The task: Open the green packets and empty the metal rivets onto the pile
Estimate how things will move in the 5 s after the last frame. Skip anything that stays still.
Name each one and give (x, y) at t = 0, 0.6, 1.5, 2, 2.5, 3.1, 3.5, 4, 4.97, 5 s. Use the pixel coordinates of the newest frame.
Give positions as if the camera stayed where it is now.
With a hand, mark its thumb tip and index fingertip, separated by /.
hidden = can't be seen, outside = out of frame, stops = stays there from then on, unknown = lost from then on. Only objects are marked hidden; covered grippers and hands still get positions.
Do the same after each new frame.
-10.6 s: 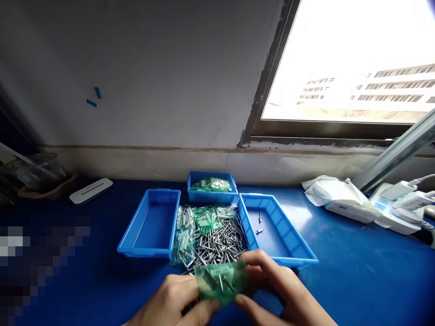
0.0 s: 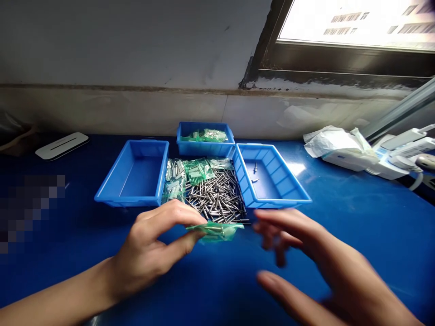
green packet of rivets: (216, 232) (213, 229) (206, 203) (212, 221) (214, 214) (218, 206) (216, 229) (211, 241) (214, 223) (214, 224)
left hand: (200, 227)/(209, 231) (204, 230)/(209, 224) (191, 215)/(196, 226) (198, 224)/(206, 224) (197, 219)/(199, 237) (198, 240)/(217, 222) (192, 226)/(211, 225) (192, 226)/(216, 213) (195, 225)/(201, 228) (194, 223)/(199, 230)
right hand: (255, 273)/(244, 222) (214, 231)/(202, 232) (220, 208)/(229, 222) (224, 219)/(223, 231) (226, 220)/(244, 237) (226, 223)/(214, 232) (226, 231)/(216, 217) (223, 231)/(218, 234) (231, 227)/(223, 204) (232, 227)/(224, 205)

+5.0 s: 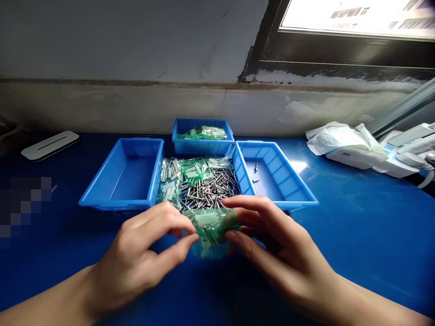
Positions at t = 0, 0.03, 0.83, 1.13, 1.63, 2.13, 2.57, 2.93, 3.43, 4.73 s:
green packet of rivets: (211, 231) (210, 231) (209, 232) (208, 238) (208, 241) (208, 245) (208, 245) (206, 239) (209, 249) (208, 239)
left hand: (190, 232)/(196, 236) (189, 230)/(194, 239) (193, 237)/(188, 256) (190, 247)/(193, 265) (201, 250)/(199, 250) (191, 245)/(199, 257) (197, 249)/(193, 260) (195, 245)/(197, 261) (208, 263)/(207, 262) (194, 246)/(203, 255)
right hand: (231, 234)/(221, 210) (231, 234)/(222, 211) (237, 237)/(229, 256) (234, 239)/(225, 208) (229, 241)/(231, 248) (208, 266)/(212, 259) (220, 254)/(232, 282) (216, 246)/(217, 253) (218, 244)/(226, 248) (220, 238)/(237, 248)

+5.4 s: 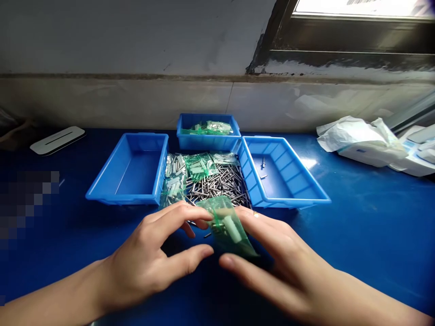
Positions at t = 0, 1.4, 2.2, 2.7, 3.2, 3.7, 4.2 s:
green packet of rivets: (227, 227) (219, 214) (217, 220) (204, 215) (218, 221) (216, 231) (218, 219)
left hand: (207, 245)/(218, 223) (195, 225)/(194, 207) (195, 214)/(198, 218) (189, 225)/(208, 201) (189, 214)/(195, 200) (212, 259)/(219, 259) (199, 225)/(201, 230)
right hand: (222, 259)/(211, 240) (234, 224)/(231, 241) (238, 229)/(247, 242) (224, 245)/(208, 231) (234, 239)/(227, 256) (216, 242)/(220, 236) (231, 224)/(220, 219)

